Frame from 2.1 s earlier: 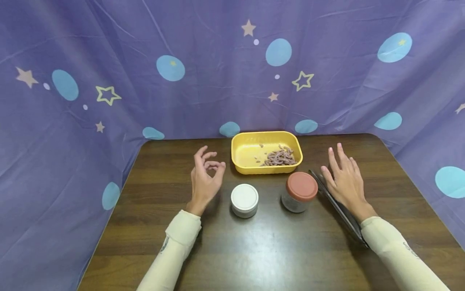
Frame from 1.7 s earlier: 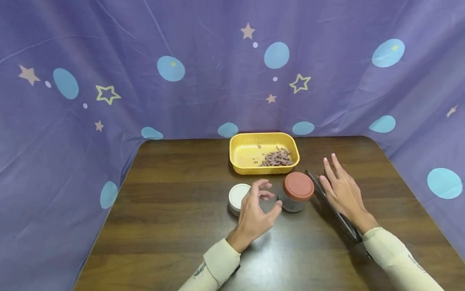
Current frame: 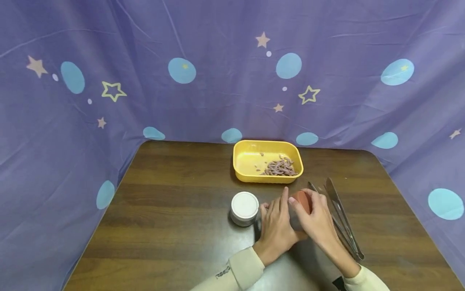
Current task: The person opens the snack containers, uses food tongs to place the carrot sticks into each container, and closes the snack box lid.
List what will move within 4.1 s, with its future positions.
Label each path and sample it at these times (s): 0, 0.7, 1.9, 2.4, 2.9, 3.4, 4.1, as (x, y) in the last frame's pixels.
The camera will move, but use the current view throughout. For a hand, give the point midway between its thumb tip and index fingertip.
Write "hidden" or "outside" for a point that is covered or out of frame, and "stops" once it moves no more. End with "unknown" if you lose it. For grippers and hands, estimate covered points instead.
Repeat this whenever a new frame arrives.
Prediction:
reddish-brown jar lid: (303, 204) (299, 219) (303, 226) (303, 230) (304, 230) (331, 220) (319, 243)
larger clear jar: (296, 217) (289, 227) (289, 230) (288, 234) (289, 236) (294, 229) (293, 223)
left hand: (293, 209) (297, 226) (295, 229) (295, 233) (296, 235) (292, 228) (290, 222)
right hand: (292, 194) (284, 212) (286, 225) (286, 231) (287, 236) (313, 217) (307, 241)

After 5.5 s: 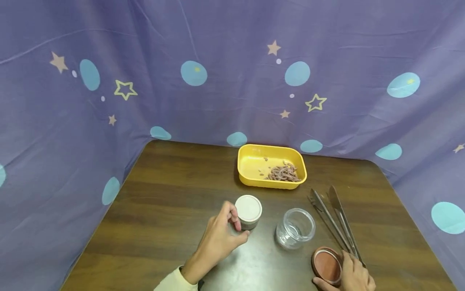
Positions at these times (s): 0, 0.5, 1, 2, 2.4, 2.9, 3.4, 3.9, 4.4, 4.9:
white jar lid: (248, 208) (248, 208) (248, 209) (253, 216) (252, 214) (252, 220) (259, 233) (256, 235) (257, 221) (263, 234)
smaller clear jar: (247, 222) (247, 222) (243, 222) (245, 222) (245, 219) (245, 223) (245, 232) (241, 235) (246, 223) (247, 233)
left hand: (237, 227) (234, 212) (238, 210) (251, 220) (251, 220) (252, 224) (256, 237) (253, 238) (254, 226) (256, 235)
right hand: (323, 263) (322, 219) (270, 212) (243, 212) (239, 209) (241, 215) (242, 230) (239, 237) (244, 216) (246, 235)

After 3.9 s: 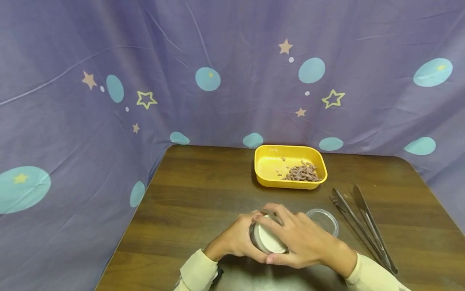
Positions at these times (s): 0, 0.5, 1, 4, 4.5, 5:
white jar lid: (270, 235) (272, 221) (278, 234) hidden hidden (339, 283)
smaller clear jar: (256, 235) (262, 224) (263, 234) (266, 213) stops
left hand: (268, 239) (270, 227) (272, 236) (265, 212) (265, 212) (287, 208)
right hand: (254, 236) (259, 217) (261, 235) unknown

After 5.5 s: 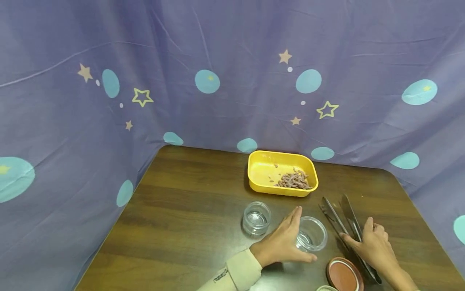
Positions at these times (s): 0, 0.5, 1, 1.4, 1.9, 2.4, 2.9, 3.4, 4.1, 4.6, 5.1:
metal food tongs: (352, 235) (351, 235) (365, 222) (354, 192) (320, 188) (321, 186) (324, 187) (325, 188) (328, 182) (334, 180) (343, 186)
bunch of brownish snack sticks: hidden hidden hidden hidden hidden hidden hidden hidden (300, 174) (304, 171) (310, 174)
right hand: (351, 225) (342, 231) (356, 216) (343, 190) (310, 192) (309, 190) (309, 186) (310, 192) (313, 180) (320, 176) (328, 180)

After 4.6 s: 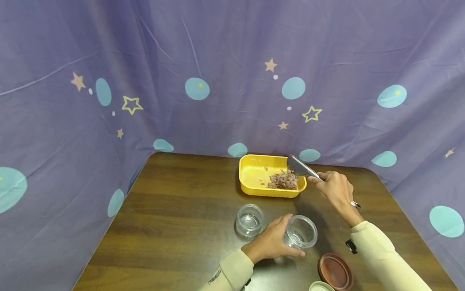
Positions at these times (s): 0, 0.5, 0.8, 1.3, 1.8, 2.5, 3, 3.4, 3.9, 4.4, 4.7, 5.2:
metal food tongs: (320, 179) (328, 184) (342, 196) (353, 221) (347, 234) (345, 235) (331, 198) (312, 180) (306, 179) (300, 181) (302, 183) (311, 184)
bunch of brownish snack sticks: (293, 172) (298, 175) (309, 186) (314, 214) (303, 228) (299, 236) (300, 238) stops
right hand: (307, 176) (314, 179) (329, 190) (342, 219) (335, 230) (329, 229) (318, 195) (302, 182) (297, 185) (290, 186) (294, 184) (298, 185)

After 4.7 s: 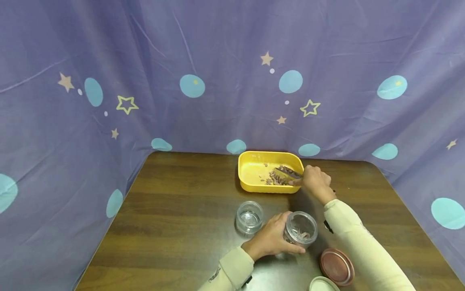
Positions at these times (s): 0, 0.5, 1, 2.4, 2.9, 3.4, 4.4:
metal food tongs: (302, 179) (311, 180) (314, 184) (338, 193) (347, 222) (348, 230) (306, 178)
bunch of brownish snack sticks: hidden (289, 178) (291, 177) (305, 182) (307, 207) (301, 222) (300, 230)
right hand: (293, 180) (298, 181) (300, 183) (323, 189) (332, 216) (330, 224) (295, 180)

